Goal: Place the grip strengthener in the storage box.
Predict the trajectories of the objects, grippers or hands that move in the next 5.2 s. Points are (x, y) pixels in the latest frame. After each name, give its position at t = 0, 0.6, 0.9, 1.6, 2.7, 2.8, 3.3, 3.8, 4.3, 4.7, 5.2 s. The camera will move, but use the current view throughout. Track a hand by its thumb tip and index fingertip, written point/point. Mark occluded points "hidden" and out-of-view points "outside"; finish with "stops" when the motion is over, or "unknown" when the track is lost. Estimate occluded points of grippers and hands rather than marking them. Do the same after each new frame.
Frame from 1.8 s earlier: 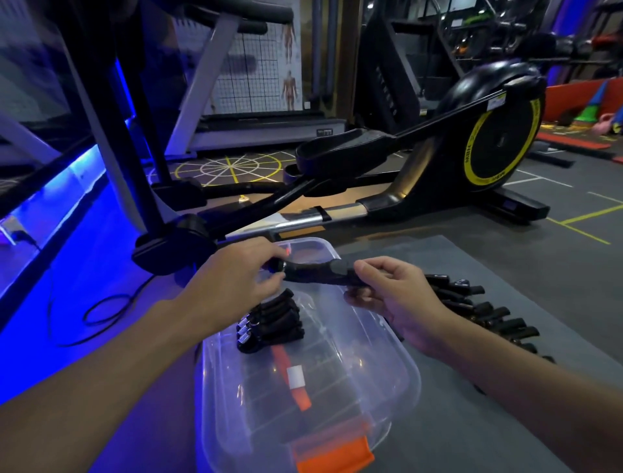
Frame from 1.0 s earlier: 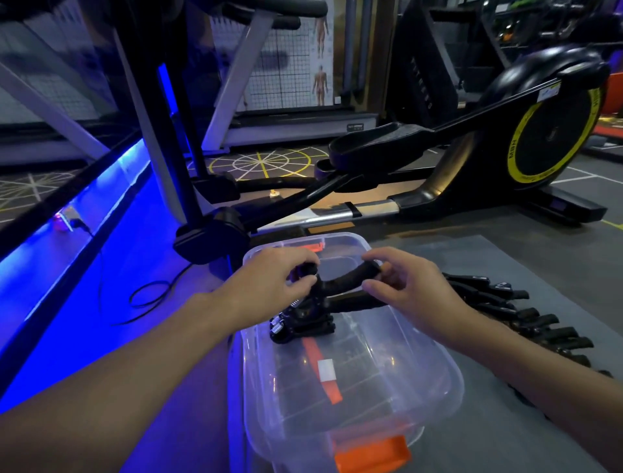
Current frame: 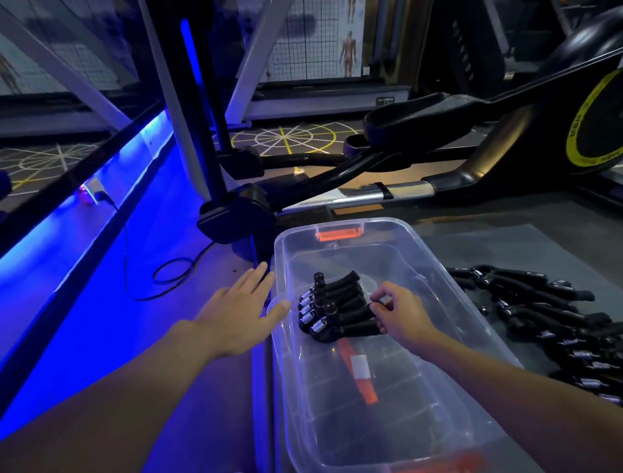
black grip strengthener: (346, 323) (337, 323) (332, 324) (334, 323) (334, 324) (334, 323) (340, 326) stops
black grip strengthener: hidden hidden hidden hidden hidden hidden hidden (496, 296) (498, 302) (520, 301) (544, 243)
left hand: (287, 303)/(273, 265) (287, 305)/(289, 263) (288, 306)/(290, 264) (292, 306)/(292, 265) (297, 305)/(289, 261) (300, 304)/(289, 261) (393, 257)/(388, 231) (501, 321)/(467, 276) (508, 319)/(465, 280) (488, 304)/(466, 281) (473, 251)/(468, 255)
right hand: (377, 306)/(374, 305) (370, 310)/(367, 308) (365, 320)/(362, 310) (362, 319)/(366, 306) (361, 318)/(366, 304) (362, 320)/(367, 305) (429, 245)/(426, 242) (494, 340)/(500, 338) (461, 327)/(470, 328) (486, 305)/(496, 308) (519, 244)/(525, 243)

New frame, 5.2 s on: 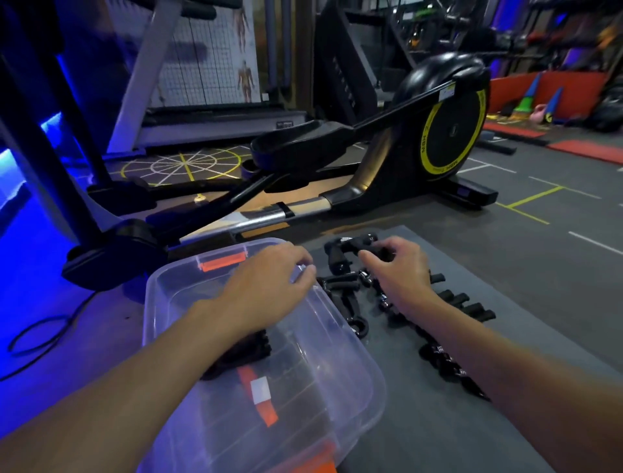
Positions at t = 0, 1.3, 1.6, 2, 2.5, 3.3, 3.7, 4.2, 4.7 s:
black grip strengthener: (352, 251) (246, 296) (237, 320) (227, 354) (242, 358) (235, 366) (235, 365) (235, 364) (230, 366)
left hand: (314, 263)/(315, 266) (235, 296)/(241, 280) (230, 314)/(229, 304) (218, 353)/(219, 342) (226, 361)/(229, 349) (210, 358)/(213, 350) (218, 351)/(211, 345) (234, 350)/(214, 352) (201, 314)/(190, 310)
right hand: (362, 250)/(369, 247) (283, 290)/(273, 273) (295, 296)/(295, 256) (298, 324)/(304, 276) (299, 323)/(302, 277) (300, 320)/(302, 277) (302, 321)/(302, 277) (302, 321)/(302, 277) (248, 318)/(253, 299)

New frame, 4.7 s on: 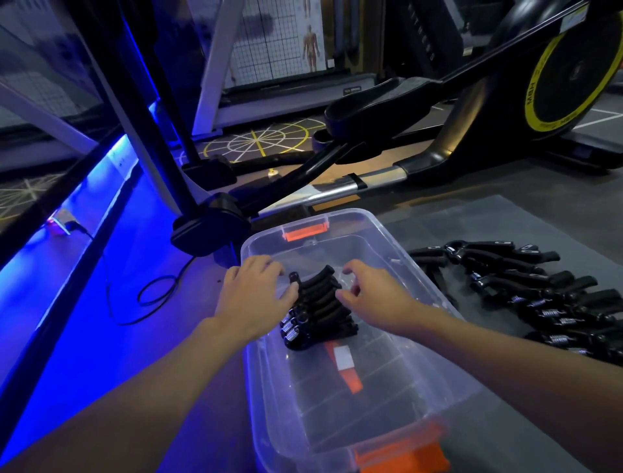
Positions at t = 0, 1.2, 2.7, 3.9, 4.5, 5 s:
black grip strengthener: (439, 284) (439, 284) (439, 284) (471, 278) (425, 227) (349, 260)
left hand: (293, 280)/(281, 276) (262, 298)/(248, 256) (448, 297)/(420, 253) (441, 281)/(422, 259) (406, 240)/(402, 237) (336, 269)/(346, 256)
right hand: (337, 288)/(340, 269) (339, 320)/(345, 318) (450, 317)/(460, 309) (469, 291)/(494, 276) (424, 269)/(462, 219) (368, 251)/(393, 204)

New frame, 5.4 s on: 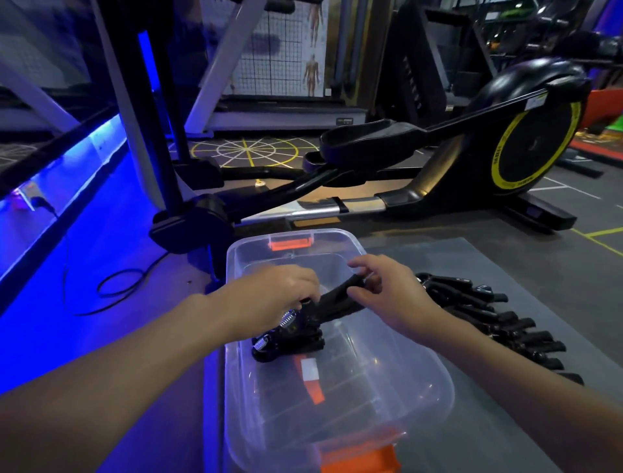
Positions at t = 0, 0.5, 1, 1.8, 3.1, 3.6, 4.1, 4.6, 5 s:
black grip strengthener: (321, 307) (314, 319) (312, 333) (298, 348) (288, 350) stops
left hand: (296, 301)/(316, 302) (291, 300)/(303, 298) (248, 301)/(239, 268) (248, 313)/(237, 269) (247, 315)/(240, 271) stops
right hand: (349, 289)/(345, 265) (341, 306)/(336, 298) (343, 324)/(335, 316) (327, 337)/(318, 330) (312, 342)/(312, 318) (307, 335)/(320, 311) (307, 334)/(322, 316) (307, 332)/(321, 317) (305, 338)/(320, 319)

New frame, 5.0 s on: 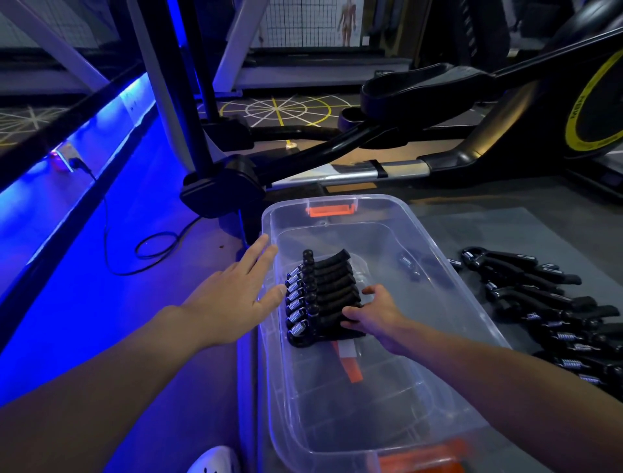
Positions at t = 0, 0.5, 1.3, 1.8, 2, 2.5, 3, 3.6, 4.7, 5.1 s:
black grip strengthener: (432, 266) (432, 266) (432, 266) (432, 266) (432, 266) (432, 270) (460, 257) (505, 227) (380, 283) (352, 306)
left hand: (287, 287)/(277, 242) (284, 284)/(278, 241) (412, 261)/(401, 238) (478, 282)/(440, 232) (478, 282)/(441, 230) (482, 283)/(446, 230) (481, 282)/(460, 233) (477, 242)/(492, 193) (360, 268)/(367, 247) (338, 286)/(344, 269)
right hand: (342, 313)/(358, 293) (344, 316)/(360, 286) (473, 221)/(474, 214) (467, 285)/(473, 282) (441, 279)/(454, 270) (439, 288)/(449, 277) (463, 271)/(481, 261) (526, 241)/(559, 215) (411, 261)/(420, 248) (385, 301)/(375, 287)

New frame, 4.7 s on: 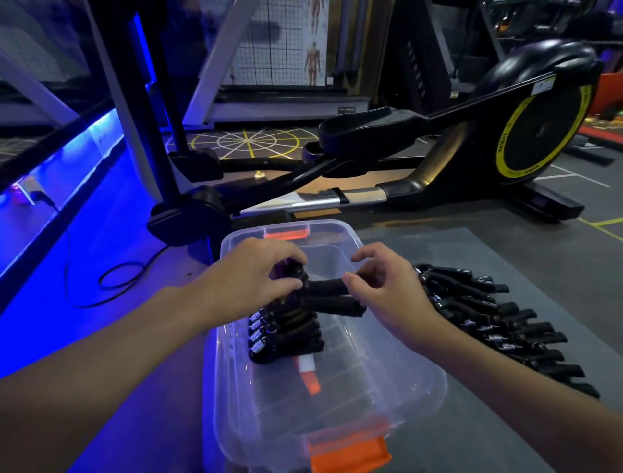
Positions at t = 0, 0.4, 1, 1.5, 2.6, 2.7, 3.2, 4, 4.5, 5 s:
black grip strengthener: (317, 295) (295, 318) (282, 340) (285, 350) (288, 349) (287, 349) (284, 352) (285, 355) (293, 359) hidden
left hand: (301, 283)/(307, 266) (286, 301)/(290, 286) (241, 306)/(244, 281) (242, 314)/(235, 269) (241, 313)/(237, 268) (241, 312)/(236, 268) (240, 311)/(237, 267) (240, 312)/(241, 272) (341, 297)/(338, 270) (458, 340)/(438, 299)
right hand: (343, 276)/(349, 264) (328, 312)/(318, 300) (312, 336)/(303, 324) (316, 350)/(305, 337) (312, 344)/(324, 333) (314, 345)/(324, 333) (308, 343)/(322, 339) (315, 348)/(324, 327) (373, 288)/(373, 286) (499, 379)/(511, 376)

